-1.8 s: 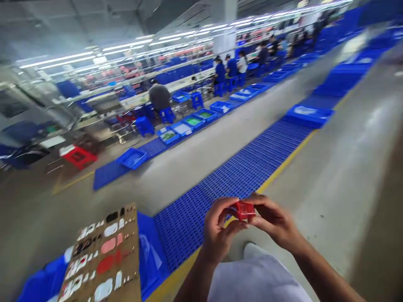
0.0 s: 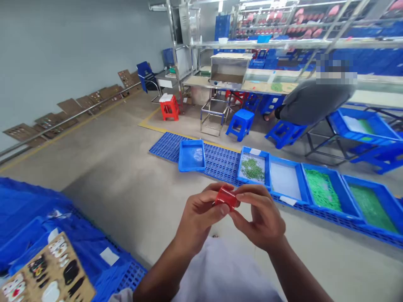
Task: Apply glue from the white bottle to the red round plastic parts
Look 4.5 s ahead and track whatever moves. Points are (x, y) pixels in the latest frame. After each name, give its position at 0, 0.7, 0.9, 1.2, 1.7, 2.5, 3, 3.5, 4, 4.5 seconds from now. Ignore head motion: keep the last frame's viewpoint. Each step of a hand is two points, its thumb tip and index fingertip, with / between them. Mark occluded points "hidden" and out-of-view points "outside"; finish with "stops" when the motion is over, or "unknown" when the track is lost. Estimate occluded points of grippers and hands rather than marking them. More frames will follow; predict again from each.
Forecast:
red round plastic cup: (227, 199) (233, 77) (236, 71) (247, 48) (249, 40) (244, 36) (258, 37) (258, 43) (250, 41) (245, 43)
left hand: (230, 208)/(233, 202) (235, 86)/(235, 85) (237, 81)/(237, 75) (245, 62)/(244, 47) (248, 50)/(245, 39) (243, 44)/(242, 36) (258, 43)/(257, 41) (260, 44)/(257, 43) (250, 45)/(249, 44) (246, 47)/(245, 46)
right hand: (230, 209)/(235, 198) (235, 94)/(236, 82) (236, 86)/(239, 74) (243, 62)/(246, 57) (248, 53)/(249, 48) (245, 46)/(244, 43) (260, 43)/(256, 45) (260, 52)/(257, 53) (252, 45)/(249, 50) (246, 47)/(245, 48)

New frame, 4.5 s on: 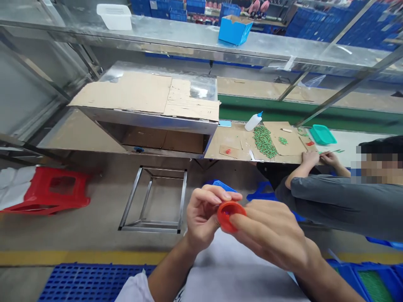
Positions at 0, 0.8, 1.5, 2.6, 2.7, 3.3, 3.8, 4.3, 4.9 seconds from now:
red round plastic cup: (230, 216) (289, 199) (305, 170) (236, 151) (235, 151) (235, 151) (235, 151) (232, 150) (232, 149)
left hand: (232, 219)/(221, 207) (284, 203)/(268, 194) (300, 180)/(298, 169) (215, 187)/(212, 187) (221, 187)/(216, 187) unknown
right hand: (237, 226)/(229, 227) (283, 214)/(292, 224) (301, 179)/(304, 181) (235, 154)/(233, 151) (235, 154)/(232, 151) (255, 180)/(257, 186) (243, 179)/(242, 180) unknown

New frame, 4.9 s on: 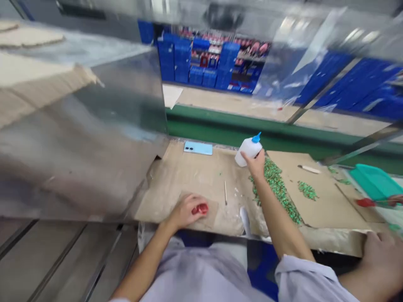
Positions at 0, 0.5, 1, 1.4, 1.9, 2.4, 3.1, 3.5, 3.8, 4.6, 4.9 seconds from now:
red round plastic cup: (203, 208) (198, 214) (194, 210) (194, 210) (206, 215) (206, 213) (207, 216) stops
white glue bottle with blue nozzle: (248, 151) (250, 247) (246, 245) (246, 243) (247, 243) (245, 243) (258, 235) (271, 223) (272, 218) (267, 155) (251, 153)
left hand: (205, 217)/(207, 207) (203, 222)/(199, 210) (197, 217)/(195, 206) (197, 217)/(196, 206) (209, 221)/(210, 211) (208, 217)/(209, 206) (209, 221)/(212, 211) (209, 222)/(213, 213) stops
right hand: (242, 154)/(253, 149) (241, 253)/(243, 228) (231, 247)/(236, 226) (231, 244)/(235, 224) (233, 245)/(235, 224) (234, 246)/(236, 225) (248, 241)/(249, 218) (260, 222)/(269, 213) (261, 217)/(270, 208) (258, 155)/(271, 151) (245, 153)/(257, 149)

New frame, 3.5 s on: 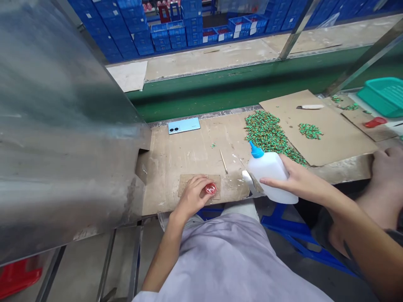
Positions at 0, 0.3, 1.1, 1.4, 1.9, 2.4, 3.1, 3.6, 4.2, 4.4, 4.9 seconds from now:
white glue bottle with blue nozzle: (272, 176) (272, 171) (257, 105) (240, 109) (237, 111) stops
left hand: (212, 193)/(213, 184) (213, 193)/(214, 185) (210, 193)/(213, 186) (211, 192)/(214, 186) (214, 192)/(215, 187) (209, 193)/(214, 188) (208, 197)/(213, 181) (191, 193)/(188, 181) (146, 198)/(161, 175) (188, 197)/(173, 179) (189, 199)/(173, 181)
right hand: (260, 179)/(269, 167) (260, 173)/(269, 161) (246, 109)/(261, 99) (232, 111)/(246, 102) (217, 179)/(219, 172) (210, 193)/(213, 186) stops

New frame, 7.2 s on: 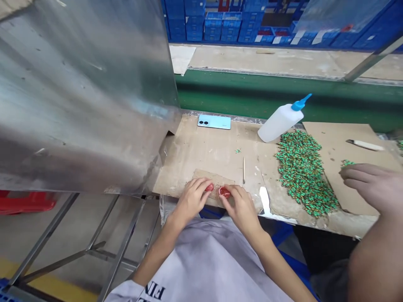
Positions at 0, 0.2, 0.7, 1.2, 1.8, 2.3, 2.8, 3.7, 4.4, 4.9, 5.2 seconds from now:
left hand: (210, 190)/(214, 183) (210, 189)/(214, 184) (209, 190)/(213, 184) (210, 191)/(213, 186) (210, 191)/(213, 185) (210, 191)/(213, 186) (210, 192)/(213, 186) (210, 191)/(213, 186) (210, 191)/(213, 186) (225, 196)/(226, 188) (225, 197)/(224, 189)

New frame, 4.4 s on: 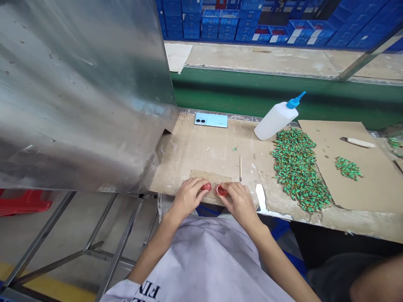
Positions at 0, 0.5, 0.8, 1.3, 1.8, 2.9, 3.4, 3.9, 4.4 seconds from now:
left hand: (207, 190)/(210, 184) (221, 193)/(222, 186) stops

